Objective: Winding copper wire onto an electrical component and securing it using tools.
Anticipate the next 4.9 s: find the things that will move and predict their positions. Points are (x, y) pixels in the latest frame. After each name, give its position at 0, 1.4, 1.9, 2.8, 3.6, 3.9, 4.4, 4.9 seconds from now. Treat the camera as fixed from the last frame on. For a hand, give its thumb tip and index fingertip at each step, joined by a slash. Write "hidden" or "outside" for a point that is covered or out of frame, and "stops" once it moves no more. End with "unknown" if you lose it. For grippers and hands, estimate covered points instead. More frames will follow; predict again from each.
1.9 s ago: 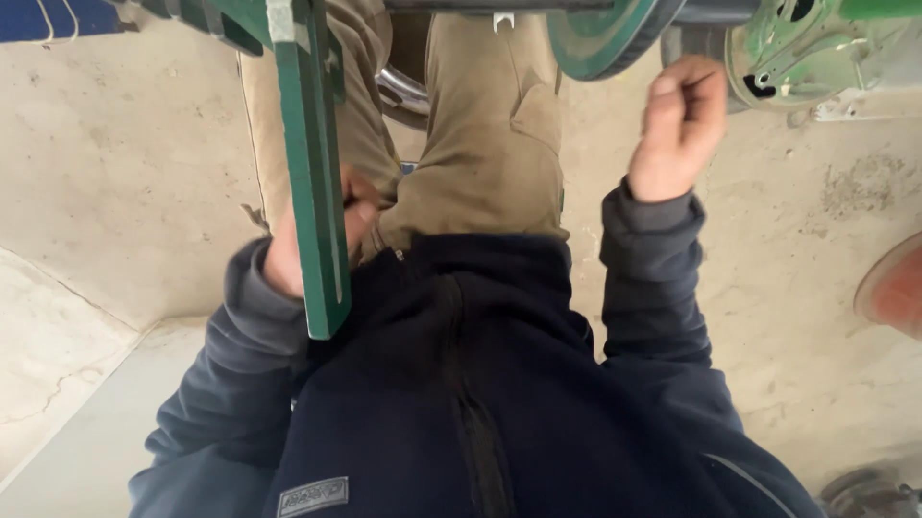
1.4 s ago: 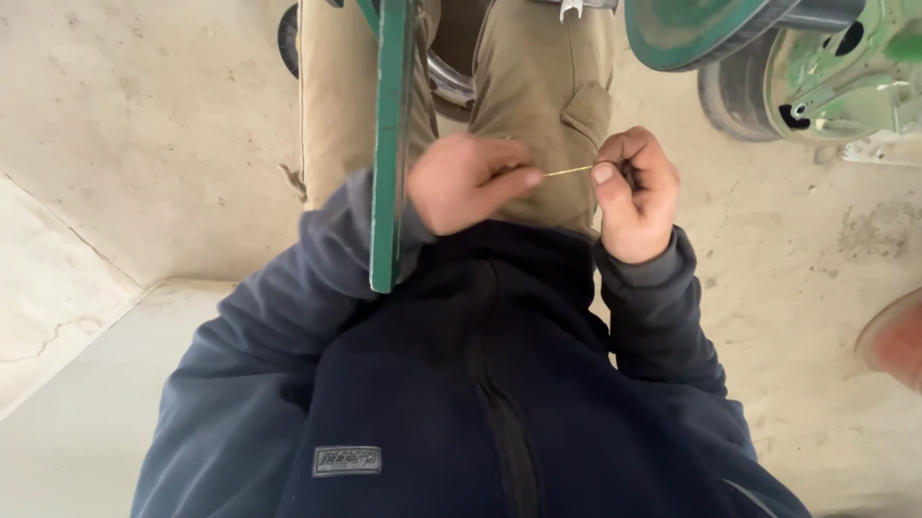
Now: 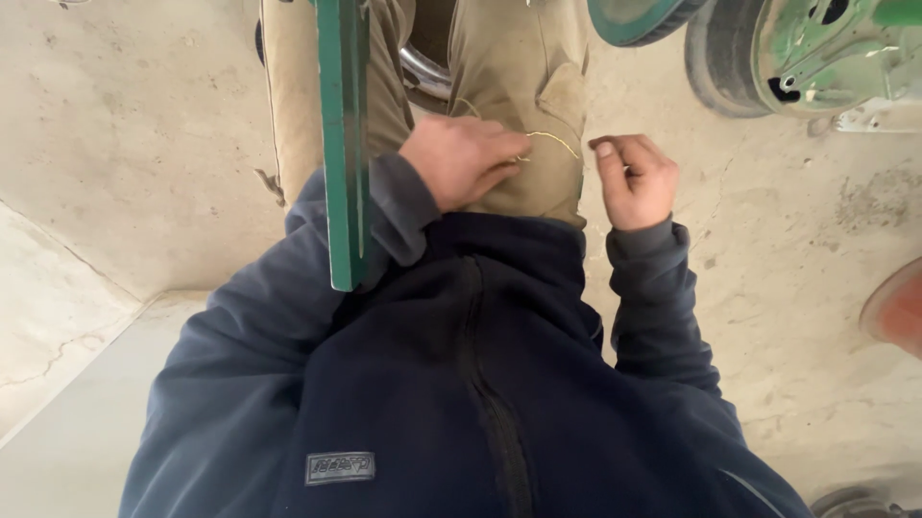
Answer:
short yellow tie string: hidden (363, 167) outside hidden outside outside (63, 6) outside
short yellow tie string: (553, 138) hidden hidden hidden (471, 156) stops
left hand: (513, 171)/(521, 145) (347, 184)/(343, 166) outside outside (75, 5)/outside outside (83, 46)/(106, 53) (161, 13)/outside
right hand: (606, 145)/(599, 142) (381, 174)/(384, 161) (483, 189)/(485, 178) (14, 19)/outside (103, 11)/(71, 2) (100, 13)/(74, 6) outside (43, 15)/(1, 1)

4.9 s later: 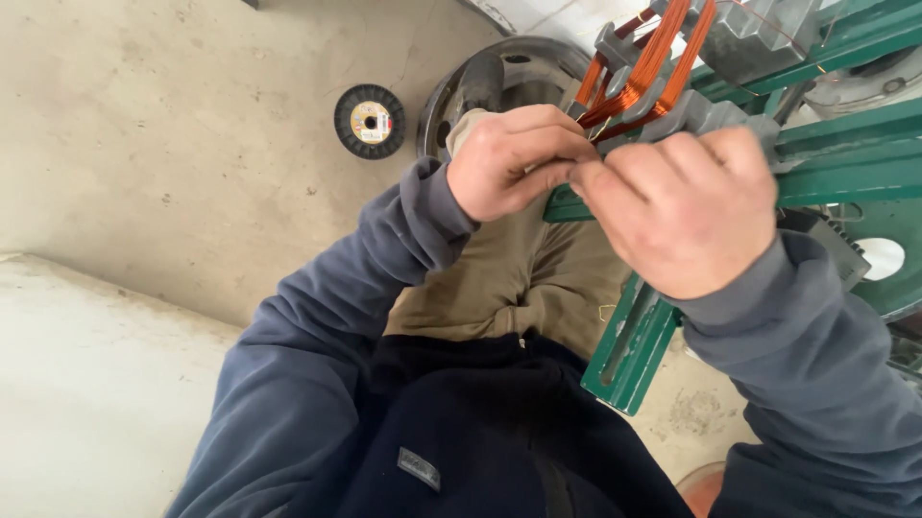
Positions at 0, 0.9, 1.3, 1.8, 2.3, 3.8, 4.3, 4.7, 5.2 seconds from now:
short yellow tie string: (592, 138) (576, 150) (567, 142) (572, 141) (576, 140) (601, 124) (596, 123) (577, 114) (587, 118)
left hand: (572, 170)/(585, 153) (558, 167)/(576, 161) (557, 159)/(569, 146) (556, 162)/(569, 154) (559, 134)/(561, 126) (596, 164)/(605, 145) (578, 158)/(586, 143) (574, 131)/(564, 118) (572, 142)/(573, 143)
right hand: (596, 177)/(594, 164) (596, 151)/(606, 151) (587, 152)/(609, 159) (598, 145)/(599, 146) (603, 171)/(625, 194) (606, 182)/(627, 179) (608, 166)/(617, 143) (619, 152)/(617, 144) (637, 151)/(616, 123)

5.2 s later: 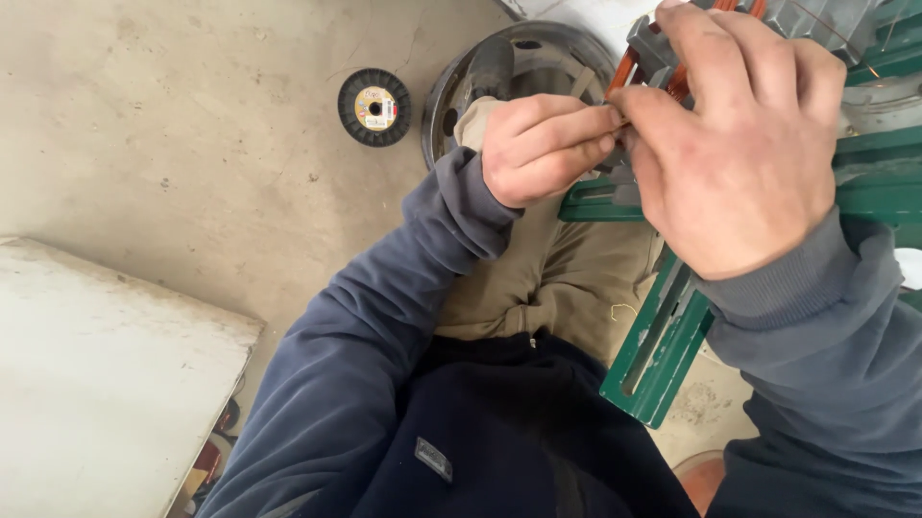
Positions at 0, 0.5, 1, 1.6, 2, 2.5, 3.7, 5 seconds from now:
short yellow tie string: (625, 110) (631, 113) (589, 100) stops
short yellow tie string: (619, 307) (619, 307) (629, 300) (636, 294) (671, 293) hidden (628, 148) hidden
left hand: (600, 133)/(605, 136) (595, 108)/(584, 97) (535, 141)/(533, 114) (638, 305)/(638, 281) (667, 306)/(673, 283) (575, 203)/(571, 196) (597, 138)/(604, 100) (550, 130)/(583, 102)
right hand: (672, 147)/(654, 116) (694, 172)/(694, 162) (718, 279)/(714, 258) (639, 311)/(654, 301) (658, 303)/(673, 304) (621, 290)/(630, 287) (561, 299)/(568, 285) (593, 193)/(599, 188)

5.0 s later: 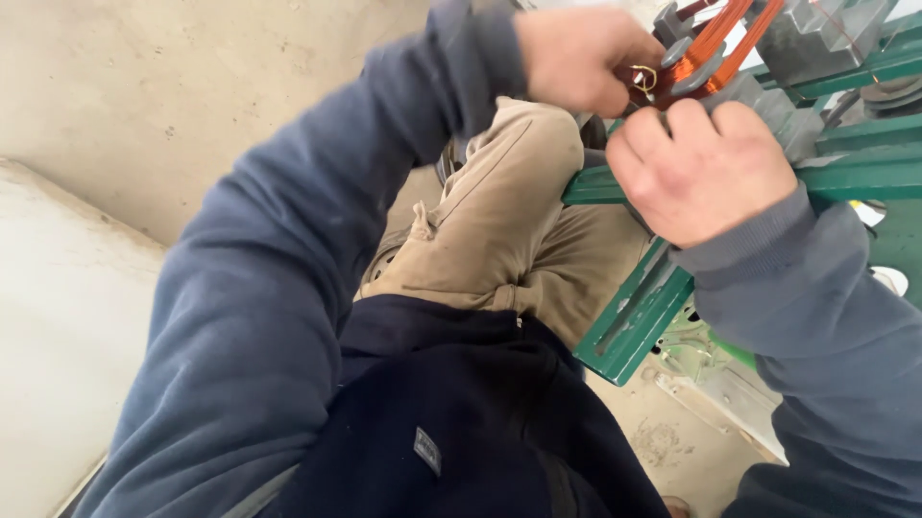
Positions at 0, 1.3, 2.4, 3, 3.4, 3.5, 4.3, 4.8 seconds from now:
short yellow tie string: hidden (676, 132) (648, 120) (656, 103) (653, 113) (660, 110) (671, 103) (677, 133)
left hand: (606, 109)/(641, 88) (641, 171)/(667, 152) (628, 137)/(633, 124) (612, 149)/(640, 137) (619, 104)/(620, 91) (619, 83)/(617, 72) (631, 150)/(639, 142) (657, 147)/(665, 117)
right hand: (645, 161)/(652, 156) (686, 179)/(670, 159) (677, 129)/(682, 130) (681, 146)/(677, 131) (684, 182)/(690, 188) (692, 184)/(699, 190) (725, 160)/(726, 176) (686, 173)/(700, 194)

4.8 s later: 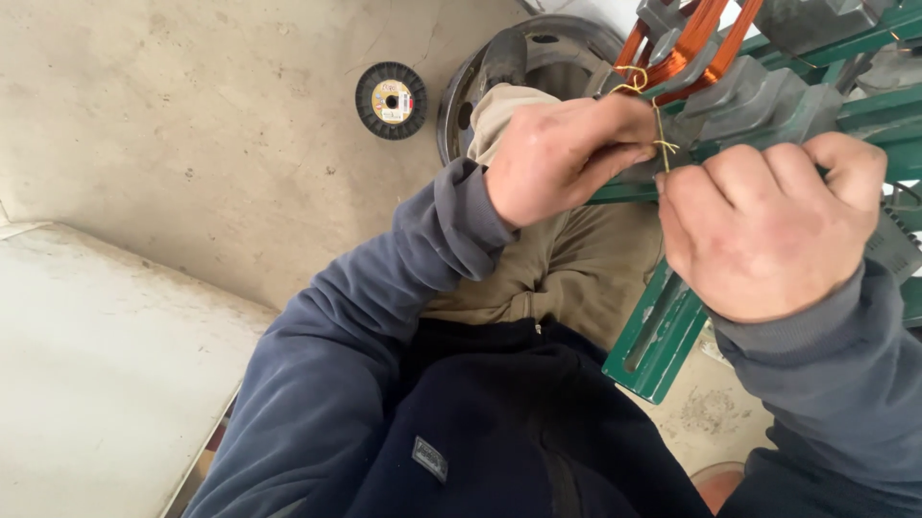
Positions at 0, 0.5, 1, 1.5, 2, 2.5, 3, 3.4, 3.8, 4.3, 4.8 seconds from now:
short yellow tie string: (661, 137) (648, 119) (645, 120) (642, 127) (639, 133) (654, 104) hidden hidden hidden hidden hidden
green winding arm with stepped formers and copper coils: (756, 137) (756, 137) (756, 137) (756, 137) (756, 137) (756, 137) (790, 153) (736, 153) (605, 64) (616, 67) (675, 107)
large green pulley wheel: (914, 249) (914, 249) (914, 249) (914, 249) (914, 249) (914, 249) (914, 249) (910, 223) (796, 161) (763, 163) (842, 151)
left hand: (642, 153)/(646, 122) (619, 152)/(630, 133) (612, 152)/(622, 132) (591, 163)/(620, 148) (600, 162)/(618, 161) (587, 145)/(615, 124) (614, 51)/outside (621, 103)/(657, 4) (542, 61)/(560, 12) (554, 150)/(561, 128) (631, 215)/(620, 166)
right hand: (677, 178)/(694, 201) (661, 185)/(682, 152) (677, 169)/(676, 152) (673, 147)/(658, 132) (684, 174)/(693, 177) (730, 137)/(742, 163) (621, 361)/(639, 326) (603, 328)/(619, 308) (726, 233)/(729, 224) (719, 171)/(718, 157) (839, 298)/(849, 266)

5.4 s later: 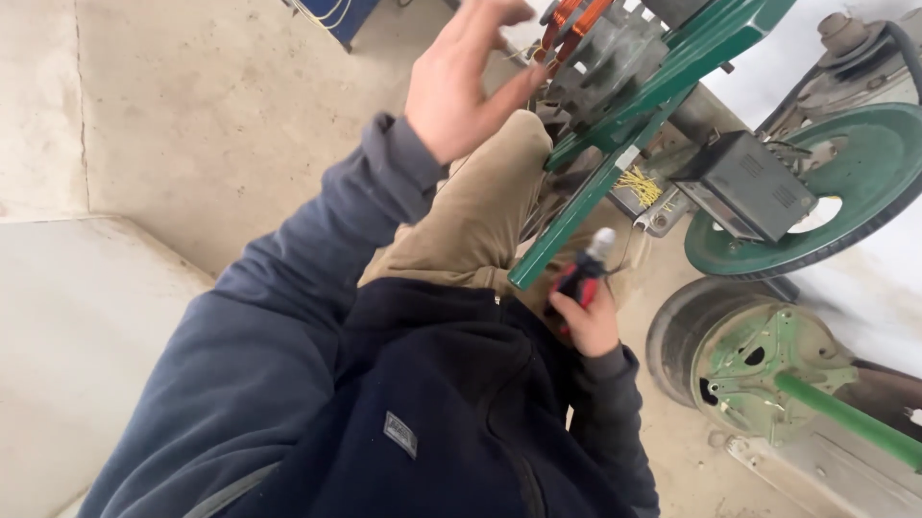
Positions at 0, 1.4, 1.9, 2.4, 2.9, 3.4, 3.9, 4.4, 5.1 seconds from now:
short yellow tie string: (530, 55) (525, 40) (517, 42) (516, 44) (514, 49) (513, 52) (512, 56) (512, 54) (541, 51)
red and black handled pliers: (586, 269) (518, 128) (523, 117) (522, 115) (508, 119) (515, 110) (512, 106) (513, 105) (514, 169)
left hand: (535, 73)/(517, 15) (508, 53)/(522, 71) (497, 57)/(519, 70) (497, 60)/(516, 71) (490, 57)/(509, 73) (484, 54)/(505, 76) (485, 57)/(505, 78) (483, 54)/(504, 74) (477, 93)/(491, 107)
right hand: (559, 298)/(567, 282) (500, 167)/(501, 132) (500, 153)/(504, 114) (502, 155)/(504, 118) (498, 160)/(489, 126) (495, 146)/(491, 112) (491, 147)/(487, 117) (494, 144)/(491, 110) (509, 212)/(496, 173)

